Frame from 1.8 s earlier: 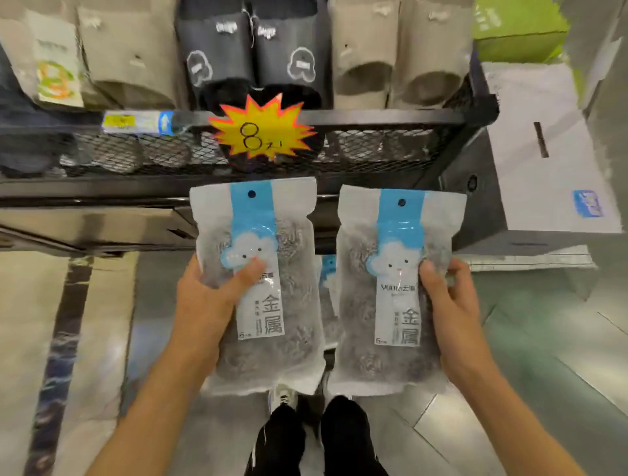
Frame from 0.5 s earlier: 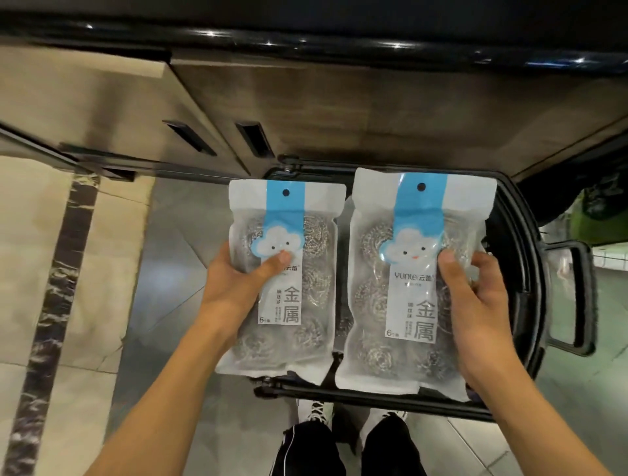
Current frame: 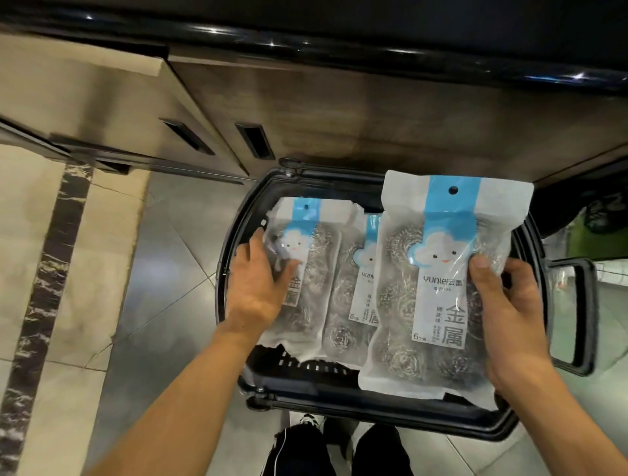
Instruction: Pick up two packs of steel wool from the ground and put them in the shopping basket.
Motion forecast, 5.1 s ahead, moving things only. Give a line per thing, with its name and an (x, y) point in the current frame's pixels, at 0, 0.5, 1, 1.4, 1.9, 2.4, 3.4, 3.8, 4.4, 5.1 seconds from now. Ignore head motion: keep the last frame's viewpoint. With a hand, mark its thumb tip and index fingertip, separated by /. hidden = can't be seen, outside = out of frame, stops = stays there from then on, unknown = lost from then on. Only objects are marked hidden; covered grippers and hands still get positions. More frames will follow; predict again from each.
steel wool pack with blue cloud label: (442, 289) (435, 286) (385, 289) (395, 325) (395, 325) hidden hidden hidden hidden hidden
left hand: (296, 262)/(263, 231) (291, 248)/(283, 205) (256, 275)/(233, 212) outside unknown
right hand: (485, 263)/(482, 257) (471, 249)/(477, 251) (408, 274)/(429, 247) (618, 372)/(599, 146) unknown

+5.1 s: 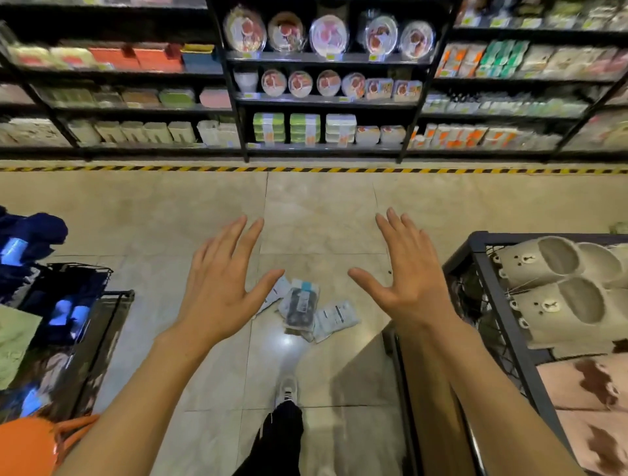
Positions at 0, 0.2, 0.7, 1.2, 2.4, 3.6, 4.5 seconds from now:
steel wool pack with blue cloud label: (336, 318) (336, 318) (336, 318) (336, 318) (340, 312) (340, 298) (336, 298)
left hand: (277, 267)/(257, 222) (284, 229)/(270, 197) (300, 281)/(293, 262) (303, 310)/(298, 294) (298, 313)/(293, 297) (304, 304)/(291, 296) (305, 302)/(292, 285)
right hand: (354, 265)/(379, 215) (337, 240)/(357, 204) (331, 288)/(340, 265) (330, 320)/(335, 299) (338, 323)/(334, 314) (339, 301)/(342, 289) (335, 303)/(342, 292)

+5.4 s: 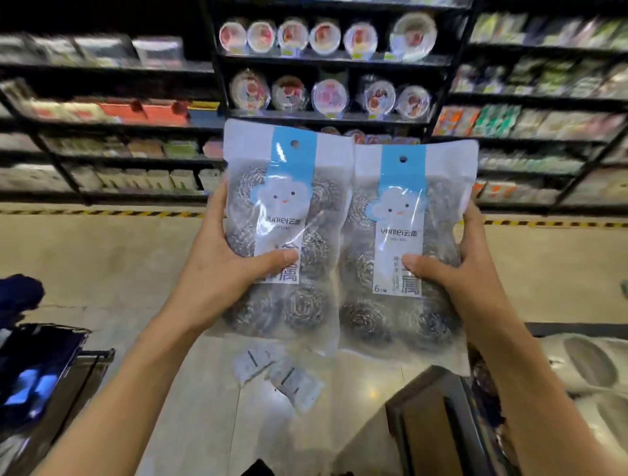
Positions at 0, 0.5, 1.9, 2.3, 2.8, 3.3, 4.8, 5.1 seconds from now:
steel wool pack with blue cloud label: (404, 250) (565, 414) hidden hidden hidden hidden hidden hidden
steel wool pack with blue cloud label: (282, 238) (380, 281) hidden hidden hidden hidden hidden hidden
left hand: (293, 260)/(240, 175) (384, 314)/(373, 169) unknown
right hand: (404, 267)/(437, 199) (541, 411)/outside unknown

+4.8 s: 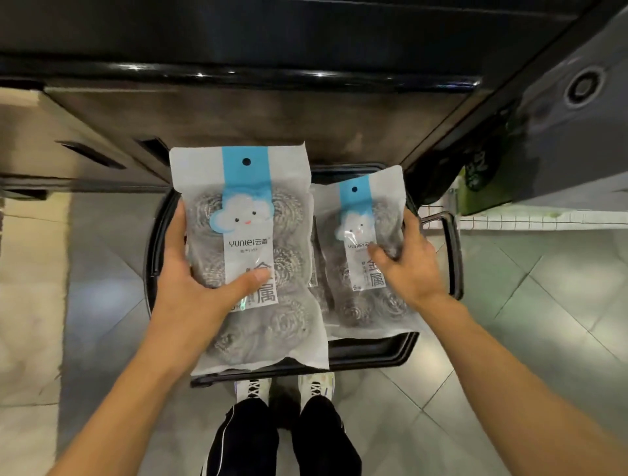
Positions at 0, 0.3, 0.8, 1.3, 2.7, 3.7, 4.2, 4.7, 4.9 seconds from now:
steel wool pack with blue cloud label: (250, 259) (256, 268) (227, 282) (208, 282) hidden hidden hidden hidden hidden
left hand: (270, 280)/(192, 198) (279, 287)/(200, 206) (248, 300)/(168, 223) (217, 292)/(164, 236) unknown
right hand: (369, 248)/(394, 210) (380, 259)/(394, 227) (356, 239)/(381, 191) (278, 236)/(307, 167) unknown

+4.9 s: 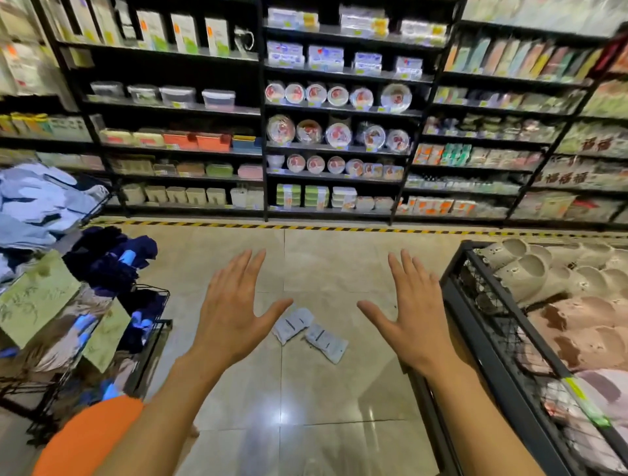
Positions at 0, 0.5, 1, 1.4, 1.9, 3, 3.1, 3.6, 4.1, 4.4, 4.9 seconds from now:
steel wool pack with blue cloud label: (326, 342) (326, 342) (326, 342) (326, 342) (326, 342) (309, 350) (305, 352) (302, 347) (320, 316) stops
left hand: (287, 297)/(259, 251) (298, 203)/(279, 181) (305, 203)/(294, 190) (306, 269)/(298, 255) (297, 318)/(292, 303) (293, 319)/(288, 306) (294, 319)/(288, 306) (294, 318)/(288, 305) (291, 316)/(285, 304) (298, 328)/(291, 315) (296, 330)/(292, 316)
right hand: (364, 300)/(392, 252) (342, 202)/(359, 184) (336, 202)/(352, 192) (329, 272)/(340, 259) (324, 319)/(329, 306) (319, 353)/(307, 342) (315, 357)/(304, 347) (307, 346)/(305, 341) (320, 315)/(321, 314) (319, 311)/(320, 309) (322, 311)/(322, 309)

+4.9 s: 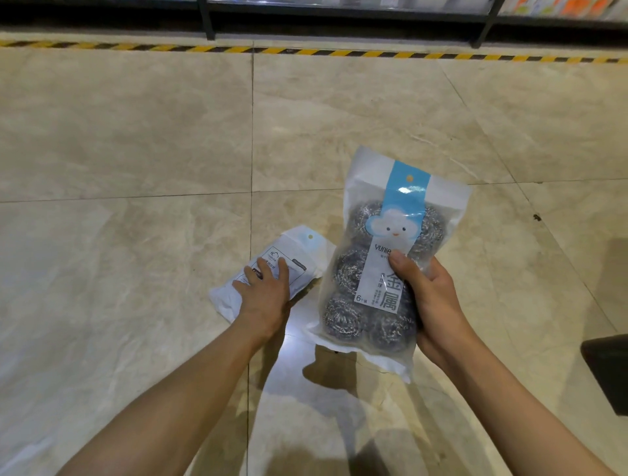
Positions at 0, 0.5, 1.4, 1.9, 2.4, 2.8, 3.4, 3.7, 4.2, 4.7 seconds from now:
left hand: (289, 298)/(276, 259) (259, 282)/(263, 259) unknown

